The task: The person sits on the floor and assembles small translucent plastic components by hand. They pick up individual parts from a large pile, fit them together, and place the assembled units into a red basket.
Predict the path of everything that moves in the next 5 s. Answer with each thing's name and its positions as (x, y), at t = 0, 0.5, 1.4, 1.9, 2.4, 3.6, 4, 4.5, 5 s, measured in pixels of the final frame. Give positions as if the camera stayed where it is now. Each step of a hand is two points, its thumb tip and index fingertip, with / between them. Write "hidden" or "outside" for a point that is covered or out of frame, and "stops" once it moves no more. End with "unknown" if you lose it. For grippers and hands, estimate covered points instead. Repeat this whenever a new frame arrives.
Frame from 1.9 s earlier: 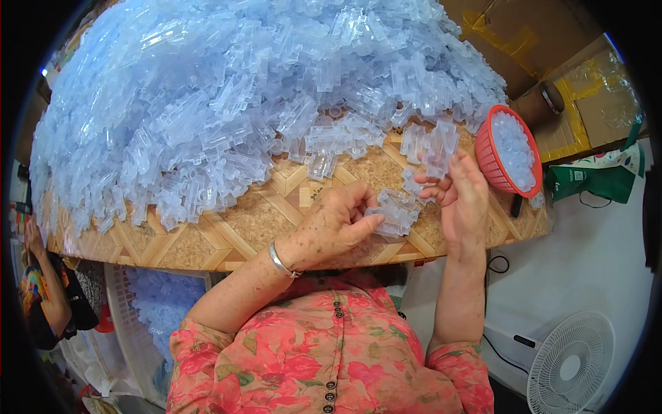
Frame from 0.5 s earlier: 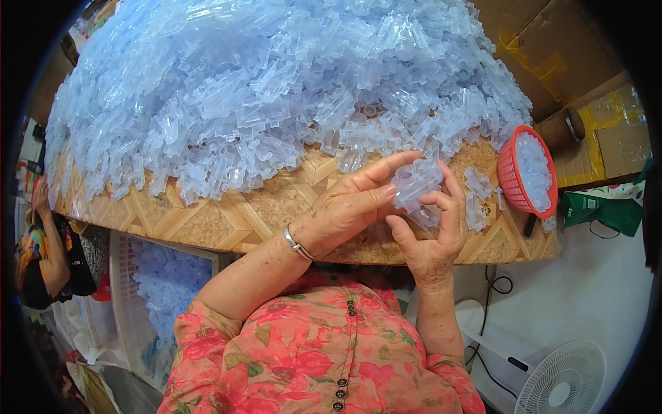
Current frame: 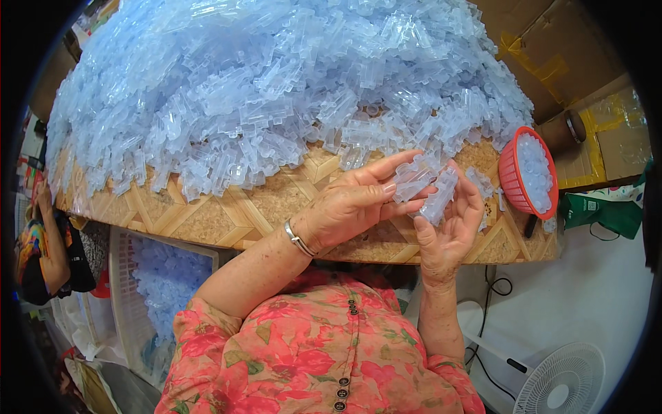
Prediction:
translucent plastic shell half: (413, 178) (420, 186) (426, 207) (417, 218) (419, 223) (422, 227) (420, 228) (380, 226) (382, 221)
translucent plastic shell half: (439, 197) (426, 196) (430, 213) (420, 223) (422, 226) (425, 231) (423, 231) (380, 229) (383, 224)
left hand: (397, 182)/(419, 153) (406, 189)/(426, 161) (412, 217)/(430, 186) (411, 251)/(429, 195) (410, 254)/(430, 199) (407, 245)/(424, 204) (410, 257)/(429, 202) (366, 238)/(379, 213) (369, 233)/(379, 207)
right hand: (413, 215)/(460, 176) (396, 212)/(446, 170) (396, 224)/(454, 188) (385, 236)/(445, 202) (384, 245)/(447, 207) (385, 249)/(450, 209) (384, 249)/(449, 207) (382, 239)/(391, 214) (394, 223)/(401, 197)

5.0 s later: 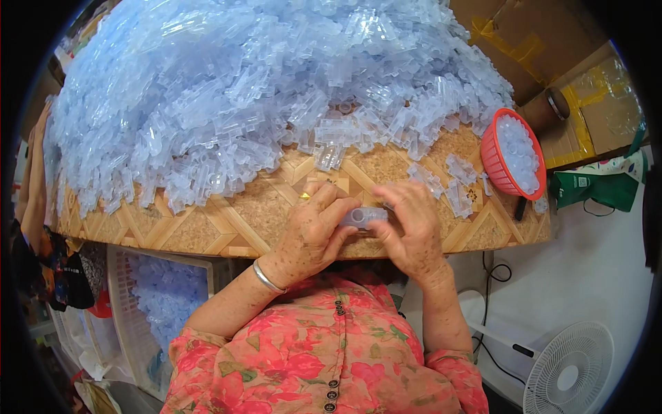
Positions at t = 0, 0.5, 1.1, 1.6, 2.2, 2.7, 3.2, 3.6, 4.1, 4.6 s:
small translucent plastic cap: hidden hidden hidden (408, 211) (400, 217) (393, 222) (404, 217) (366, 210) (366, 209) hidden
left hand: (351, 229)/(358, 203) (354, 228)/(361, 200) (356, 226)/(361, 200) (349, 222)/(353, 197) (350, 222)/(353, 198) (350, 222)/(353, 198) (352, 226)/(355, 197) (354, 225)/(359, 197) (352, 223)/(357, 194) (362, 212)/(369, 194)
right hand: (375, 217)/(379, 190) (354, 104)/(357, 105) (396, 175)/(399, 176) (409, 216)/(407, 201) (387, 230)/(390, 205) (396, 222)/(401, 223) (400, 226)/(405, 211) (368, 222)/(370, 205) (364, 219)/(367, 198) (367, 206)/(371, 208)

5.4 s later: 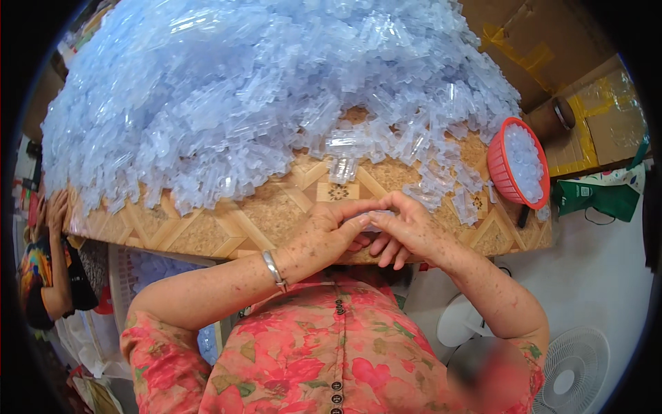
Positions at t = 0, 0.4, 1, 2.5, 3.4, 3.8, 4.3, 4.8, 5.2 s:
translucent plastic shell half: (379, 218) (257, 233) hidden hidden hidden hidden hidden hidden hidden
translucent plastic shell half: (379, 221) (259, 237) hidden hidden hidden hidden hidden hidden hidden
translucent plastic shell half: (422, 196) (422, 196) (411, 197) (364, 216) (365, 210) (364, 208) (363, 208) (358, 203) (357, 201)
translucent plastic shell half: hidden hidden hidden (364, 171) (404, 221) (392, 220) (402, 216) (403, 206) (403, 205)
left hand: (369, 224)/(379, 202) (245, 248)/(248, 215) (224, 237)/(221, 211) (358, 234)/(360, 202) (356, 231)/(356, 196) (359, 230)/(356, 194) (356, 226)/(352, 196) (353, 222)/(350, 193) (349, 221)/(347, 192)
right hand: (369, 215)/(376, 213) (385, 217)/(384, 198) (422, 218)/(426, 203) (360, 177)/(358, 163) (400, 246)/(415, 227) (390, 243)/(409, 221) (396, 228)/(417, 208) (394, 239)/(419, 203) (384, 224)/(417, 177)

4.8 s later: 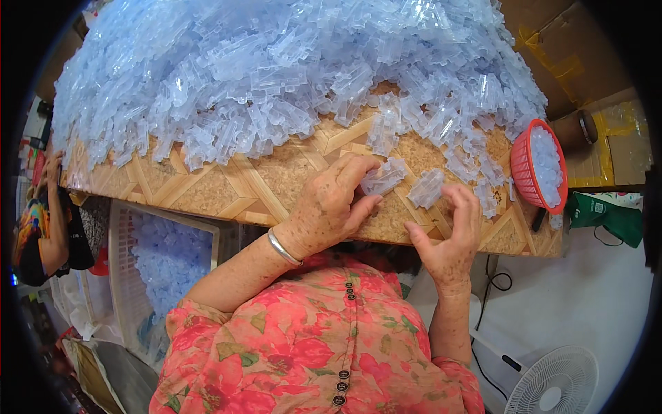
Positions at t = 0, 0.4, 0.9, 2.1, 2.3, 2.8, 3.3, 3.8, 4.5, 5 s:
translucent plastic shell half: (383, 177) (381, 175) (392, 198) (409, 212) (407, 213) (409, 213) (408, 214) (410, 209) (398, 200) (399, 196)
translucent plastic shell half: (426, 188) (426, 188) (402, 200) (419, 218) (416, 219) (413, 218) (413, 220) (414, 213) (399, 203) (399, 199)
left hand: (374, 197)/(375, 166) (370, 195)/(373, 164) (373, 196)/(381, 174) (404, 229)/(418, 182) (398, 232)/(415, 183) (400, 225)/(420, 190) (396, 228)/(414, 188) (402, 239)/(419, 182) (382, 209)/(393, 180) (385, 207)/(392, 176)
right hand: (412, 222)/(444, 188) (405, 205)/(443, 162) (371, 227)/(420, 167) (381, 241)/(435, 191) (380, 240)/(434, 191) (379, 232)/(435, 192) (379, 238)/(431, 194) (378, 227)/(431, 187) (395, 214)/(409, 188) (381, 122)/(387, 98)

